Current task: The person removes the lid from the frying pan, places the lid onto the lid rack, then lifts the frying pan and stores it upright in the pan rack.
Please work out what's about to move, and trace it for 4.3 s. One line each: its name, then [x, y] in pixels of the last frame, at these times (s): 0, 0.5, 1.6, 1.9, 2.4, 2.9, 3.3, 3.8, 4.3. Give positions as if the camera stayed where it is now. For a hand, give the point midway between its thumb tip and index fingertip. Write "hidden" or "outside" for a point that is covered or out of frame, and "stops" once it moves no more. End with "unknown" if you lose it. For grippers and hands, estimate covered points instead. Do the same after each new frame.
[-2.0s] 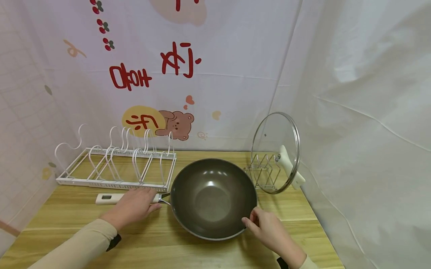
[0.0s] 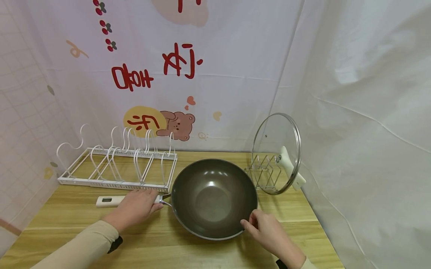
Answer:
white frying pan with dark interior: [214, 199] [214, 199] [214, 198] [214, 196] [215, 185] [214, 174] [214, 170] stops
left hand: [157, 206] [157, 206] [157, 206] [158, 204] [163, 197] [170, 194] [174, 196] stops
right hand: [247, 226] [229, 246] [202, 240] [204, 236] [211, 219] [220, 204] [225, 198] [229, 193] [229, 193]

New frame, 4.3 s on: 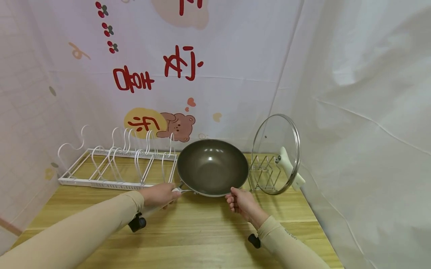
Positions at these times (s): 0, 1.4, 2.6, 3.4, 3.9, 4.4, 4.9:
white frying pan with dark interior: [213, 168] [210, 167] [209, 165] [206, 166] stops
left hand: [177, 198] [177, 207] [194, 212] [205, 212] [208, 209] [210, 204] [212, 204]
right hand: [229, 194] [233, 190] [237, 181] [238, 177] stops

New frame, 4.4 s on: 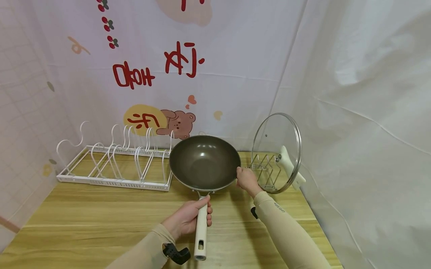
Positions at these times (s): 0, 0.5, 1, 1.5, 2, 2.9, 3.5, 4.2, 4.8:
right hand: [239, 174] [239, 174] [240, 176] [240, 175] [237, 176] [226, 213] [208, 238] [197, 238] [195, 233]

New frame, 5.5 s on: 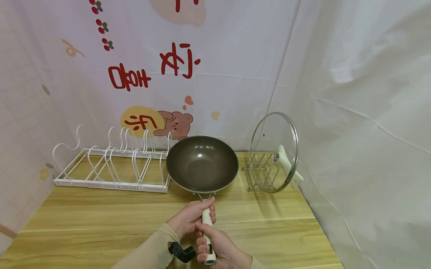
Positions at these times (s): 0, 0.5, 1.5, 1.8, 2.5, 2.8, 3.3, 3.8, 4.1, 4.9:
right hand: [198, 231] [200, 233] [205, 238] [206, 239] [209, 239] [210, 238] [210, 236] stops

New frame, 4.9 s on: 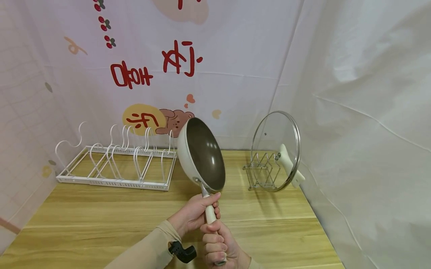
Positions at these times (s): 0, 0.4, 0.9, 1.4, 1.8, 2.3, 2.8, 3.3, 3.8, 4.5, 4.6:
white frying pan with dark interior: [201, 156] [199, 156] [196, 154] [195, 153] [196, 151] [195, 149] [195, 146] [193, 143] [192, 139] [186, 137] [186, 136]
left hand: [219, 198] [217, 198] [215, 200] [212, 202] [211, 203] [210, 200] [209, 200] [208, 199] [206, 197] [200, 200] [199, 200]
right hand: [214, 234] [212, 235] [210, 237] [207, 239] [204, 241] [203, 243] [202, 242] [201, 242] [198, 241] [190, 241] [190, 241]

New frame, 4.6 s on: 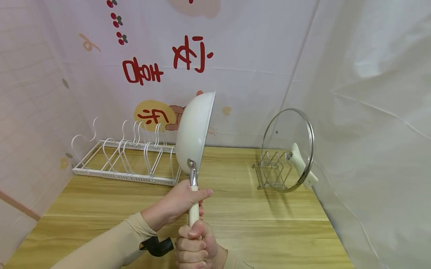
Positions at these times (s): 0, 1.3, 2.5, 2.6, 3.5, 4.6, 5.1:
white frying pan with dark interior: [194, 134] [186, 118] [168, 105] [166, 105] [157, 102] [160, 122] [162, 126]
left hand: [206, 198] [200, 190] [184, 181] [183, 181] [176, 179] [171, 187] [171, 188]
right hand: [196, 239] [187, 237] [165, 234] [164, 234] [157, 232] [152, 233] [153, 232]

